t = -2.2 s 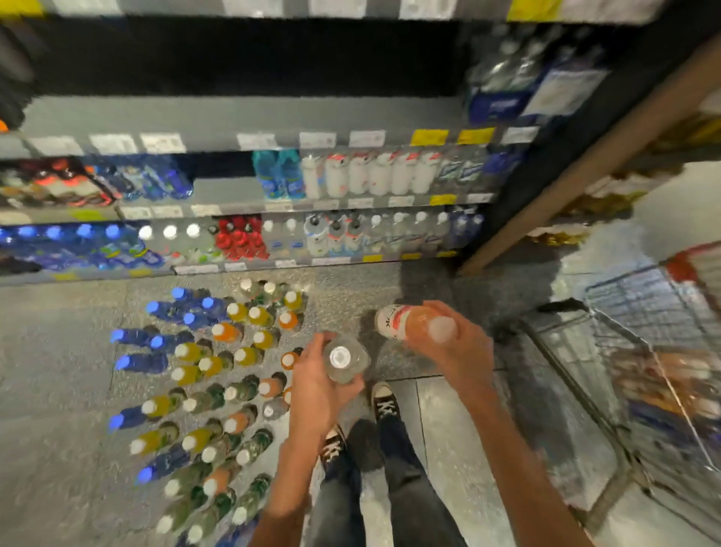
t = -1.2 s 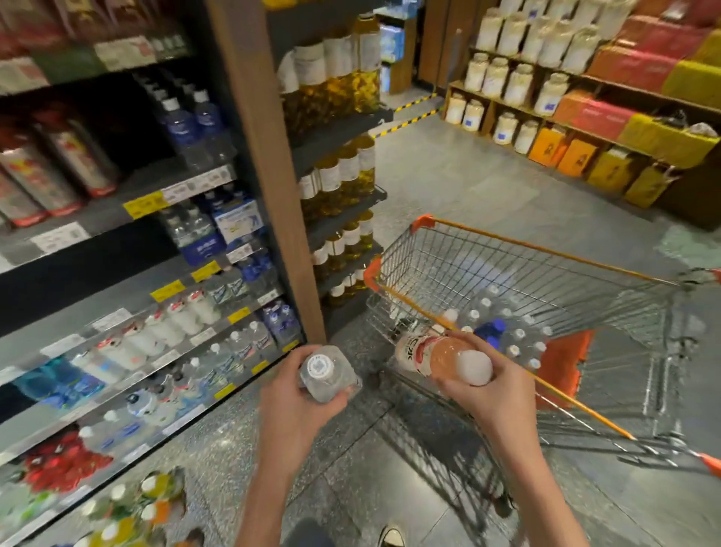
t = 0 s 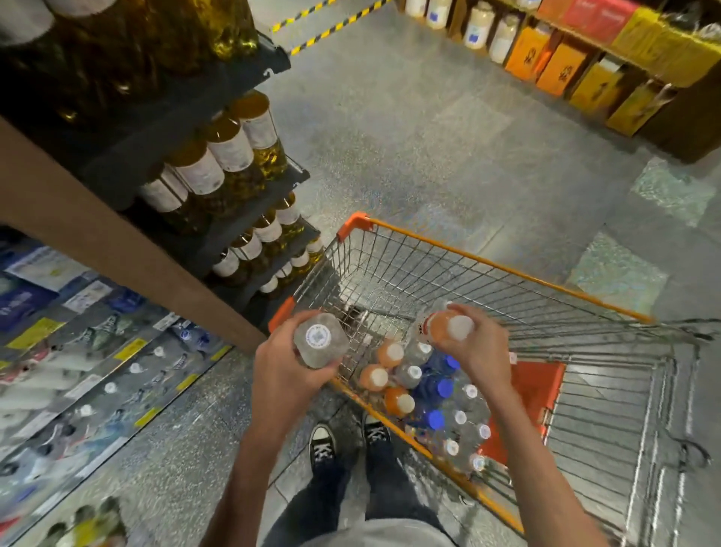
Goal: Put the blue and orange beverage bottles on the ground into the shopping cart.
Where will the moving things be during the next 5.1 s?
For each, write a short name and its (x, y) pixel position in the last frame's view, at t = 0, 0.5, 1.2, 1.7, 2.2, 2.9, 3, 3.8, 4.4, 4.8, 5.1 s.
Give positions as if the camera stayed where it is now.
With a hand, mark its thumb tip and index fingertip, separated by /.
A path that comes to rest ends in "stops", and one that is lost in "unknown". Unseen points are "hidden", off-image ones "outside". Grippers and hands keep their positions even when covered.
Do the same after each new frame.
clear bottle with white cap: (320, 339) (349, 338) (362, 339) (373, 332) (400, 356) (399, 363) (390, 359) (385, 371) (386, 379) (415, 391) (408, 401)
peach drink bottle with white cap: (443, 327) (401, 321) (405, 329) stops
orange drink bottle with white cap: (398, 401) (398, 401) (398, 401) (397, 399) (438, 317) (414, 310) (414, 308) (420, 310) stops
peach drink bottle with white cap: (373, 378) (373, 378) (373, 378) (373, 378) (373, 378) (373, 378) (373, 378) (396, 393) (382, 369) (384, 363) (375, 369)
left hand: (344, 365)/(325, 321) (367, 362)/(348, 323) (379, 361)/(359, 325) (391, 357)/(371, 319) (409, 385)/(406, 337) (414, 382)/(403, 346) (404, 375)/(396, 341) (394, 395)/(394, 358) (390, 403)/(390, 360) (422, 415)/(421, 372) (400, 407)/(410, 382)
right hand: (434, 332)/(446, 309) (396, 335)/(396, 312) (411, 388)/(411, 381) (407, 407)/(397, 384) (440, 317)/(446, 305) (414, 315)/(418, 304) (418, 314)/(419, 298) (425, 407)/(404, 380) (383, 369)/(379, 370) (393, 377)/(385, 369) (385, 367)/(381, 369)

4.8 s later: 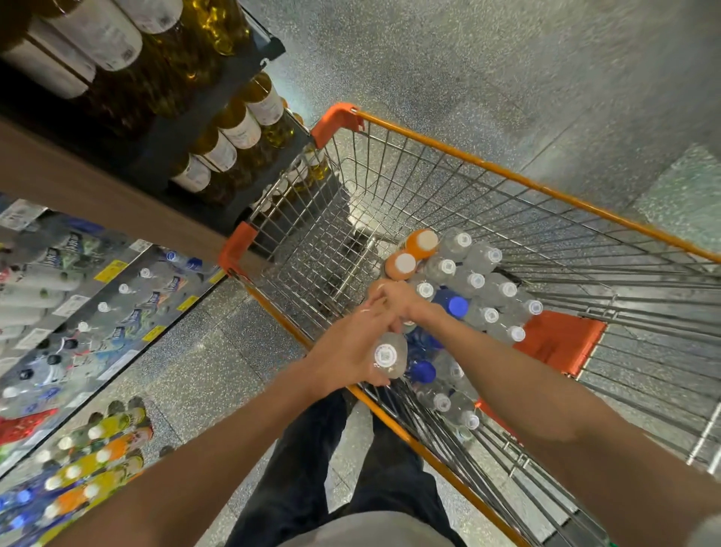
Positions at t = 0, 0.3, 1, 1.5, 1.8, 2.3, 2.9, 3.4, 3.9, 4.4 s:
clear bottle with white cap: (389, 354) (386, 357) (376, 349) (385, 343) stops
peach drink bottle with white cap: (373, 305) (361, 311) (360, 319) stops
left hand: (394, 384)/(400, 329) (377, 363)/(394, 334) (351, 321)/(351, 309) (363, 318)/(364, 307) (356, 322)/(357, 308) (256, 348)/(250, 347) outside outside outside (153, 528)/(136, 512)
right hand: (381, 322)/(372, 313) (371, 310)/(364, 313) (375, 371)/(371, 344) (392, 359)/(386, 332) (387, 353)/(387, 331) (326, 317)/(323, 313) outside outside outside (140, 496)/(125, 481)

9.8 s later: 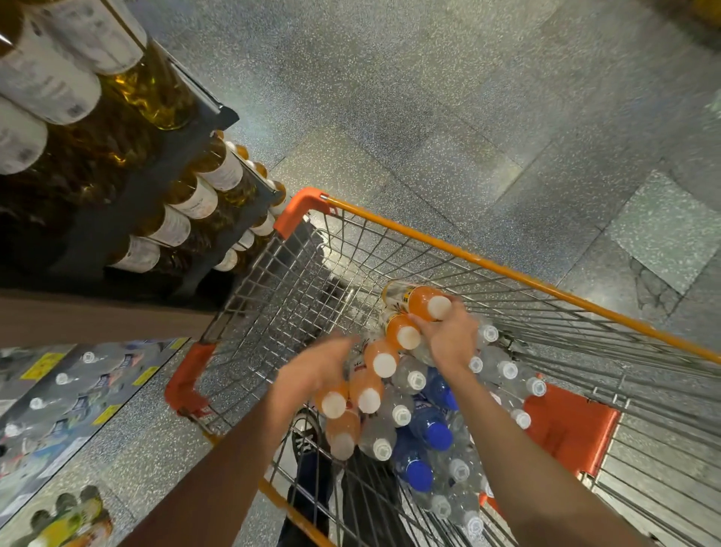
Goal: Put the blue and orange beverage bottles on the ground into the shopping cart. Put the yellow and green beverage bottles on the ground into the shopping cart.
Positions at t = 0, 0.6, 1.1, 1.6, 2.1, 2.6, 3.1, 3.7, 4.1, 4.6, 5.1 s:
orange drink bottle with white cap: (331, 398) (331, 398) (331, 398) (335, 407) (323, 418) (313, 419) stops
left hand: (342, 376)/(360, 334) (404, 349)/(394, 325) (402, 355)/(392, 323) (359, 423)/(344, 394) (324, 434)/(328, 406) (296, 466)/(290, 454) outside outside outside outside outside
right hand: (409, 313)/(440, 305) (408, 315)/(443, 302) (412, 314)/(432, 301) (417, 363)/(416, 357) (385, 404)/(383, 398) (358, 429)/(354, 419) outside outside outside outside outside

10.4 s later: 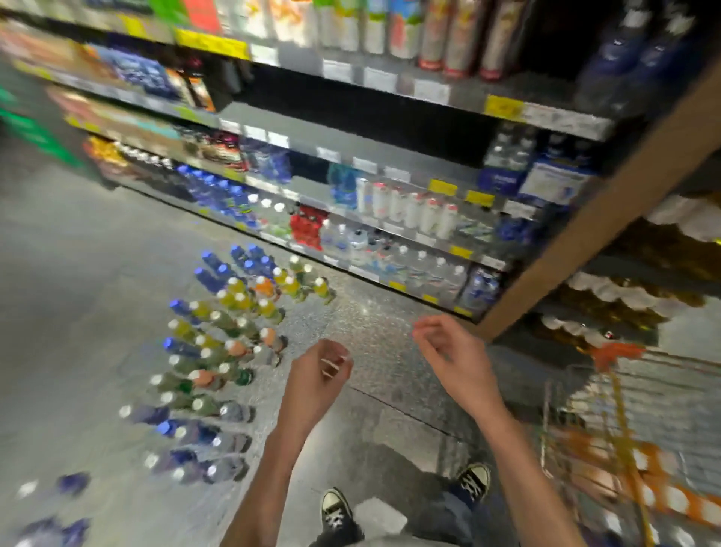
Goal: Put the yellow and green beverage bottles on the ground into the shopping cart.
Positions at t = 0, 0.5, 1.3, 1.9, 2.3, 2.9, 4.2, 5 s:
yellow drink bottle with white cap: (291, 285) (291, 285) (291, 285) (289, 286) (279, 265) (302, 162) outside outside
yellow drink bottle with white cap: (322, 288) (322, 288) (322, 288) (320, 287) (321, 256) (358, 196) outside outside
left hand: (350, 360)/(347, 357) (266, 302)/(263, 302) (294, 281)/(280, 272) (294, 290)/(286, 281) (285, 269)/(275, 259) (308, 156)/(310, 143) outside outside
right hand: (416, 337)/(415, 329) (313, 279)/(314, 270) (314, 277)/(317, 269) (314, 295)/(317, 283) (311, 263)/(317, 248) (344, 176)/(362, 177) outside outside

